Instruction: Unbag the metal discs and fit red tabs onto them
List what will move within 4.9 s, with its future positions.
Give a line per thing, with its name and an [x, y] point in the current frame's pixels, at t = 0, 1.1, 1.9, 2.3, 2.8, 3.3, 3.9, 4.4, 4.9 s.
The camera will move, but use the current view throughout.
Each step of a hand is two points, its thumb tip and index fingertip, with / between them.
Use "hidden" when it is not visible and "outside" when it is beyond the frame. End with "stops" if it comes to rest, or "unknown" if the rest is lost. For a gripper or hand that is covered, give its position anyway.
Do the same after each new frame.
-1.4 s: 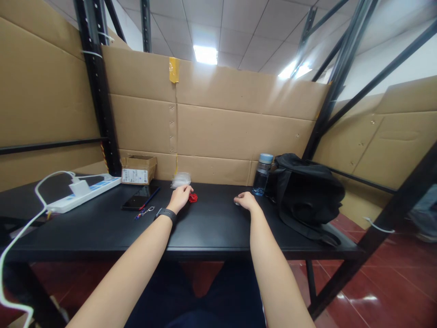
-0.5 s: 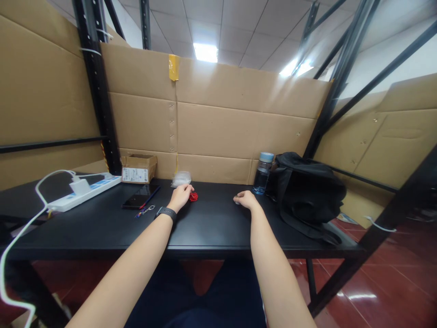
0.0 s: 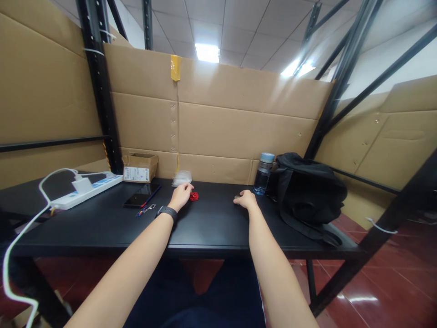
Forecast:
stack of metal discs: [237, 199] hidden hidden hidden hidden [257, 197] [262, 196] stops
right hand: [235, 202]/[240, 195] [231, 197]/[233, 197] [233, 197]/[237, 196] [232, 196]/[236, 194] [232, 192]/[232, 196] [261, 190]/[262, 195] [275, 192]/[268, 185] [274, 192]/[266, 186] [273, 195]/[267, 190]

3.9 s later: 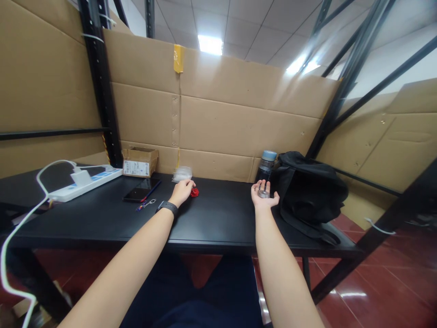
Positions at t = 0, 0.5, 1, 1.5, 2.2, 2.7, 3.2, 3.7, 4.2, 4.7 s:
stack of metal discs: [263, 194] [262, 194] [263, 195] [259, 196] [247, 193] [245, 193] [251, 192] stops
right hand: [276, 191]/[269, 183] [274, 190]/[267, 184] [274, 193]/[267, 188] [268, 192]/[265, 193] [253, 186]/[249, 188] [245, 188]/[249, 188] [250, 186]/[252, 184] stops

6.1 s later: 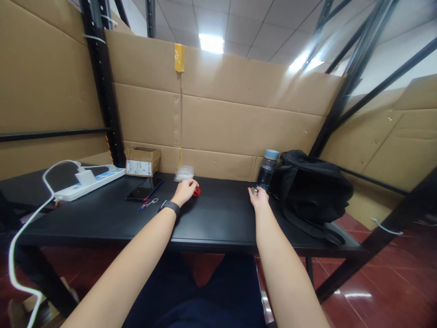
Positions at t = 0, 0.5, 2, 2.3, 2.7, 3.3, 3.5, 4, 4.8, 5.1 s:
right hand: [256, 186]/[260, 186] [256, 186]/[259, 186] [256, 183]/[259, 184] [256, 186]/[259, 186] [260, 185]/[261, 186] [263, 184]/[260, 184] [264, 184]/[261, 183] [266, 185]/[263, 184] [260, 181]/[258, 180] [261, 183]/[258, 183]

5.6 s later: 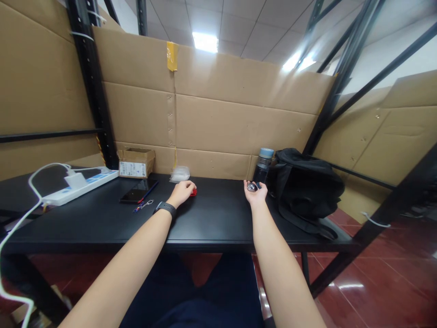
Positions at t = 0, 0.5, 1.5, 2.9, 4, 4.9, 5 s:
stack of metal discs: [252, 188] [253, 189] [247, 187] [232, 189] [228, 189] stops
right hand: [259, 182]/[256, 183] [258, 184]/[257, 186] [254, 181]/[251, 183] [228, 193]/[231, 183] [226, 194]/[227, 185] stops

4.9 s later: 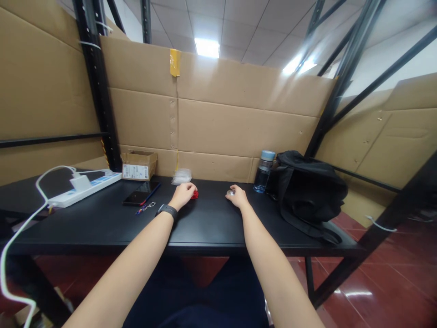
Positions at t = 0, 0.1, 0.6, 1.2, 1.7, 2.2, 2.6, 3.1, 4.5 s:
left hand: [194, 188]/[196, 192] [194, 188]/[196, 192] [195, 188]/[197, 193] [198, 186]/[201, 191] [196, 225]/[200, 215] stops
right hand: [227, 196]/[229, 189] [227, 196]/[230, 189] [230, 198]/[231, 192] [230, 199]/[230, 190] [221, 224]/[221, 213] stops

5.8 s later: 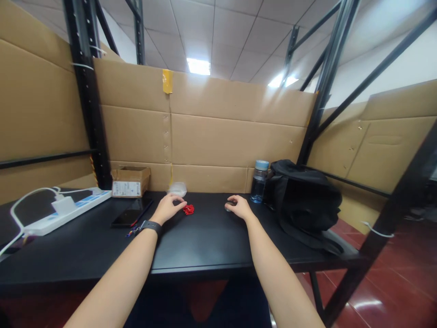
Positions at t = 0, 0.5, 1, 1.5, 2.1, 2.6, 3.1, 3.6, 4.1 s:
single metal disc: hidden hidden hidden hidden hidden [227, 201] [216, 199] [205, 201] [204, 203]
small red tab: hidden hidden hidden hidden hidden [182, 204] [199, 200] [203, 202] [203, 204]
left hand: [188, 203]/[185, 203] [188, 208]/[187, 207] [187, 208]/[187, 208] [186, 208]/[187, 207] [181, 211]/[183, 209] [183, 206]/[183, 207] [197, 203]/[196, 204] [202, 202]/[202, 202] [203, 204]/[203, 204]
right hand: [227, 207]/[228, 201] [229, 209]/[229, 203] [228, 209]/[228, 203] [229, 209]/[228, 202] [229, 208]/[228, 203] [226, 202]/[229, 200] [216, 204]/[218, 196] [205, 210]/[208, 196] [205, 212]/[207, 198]

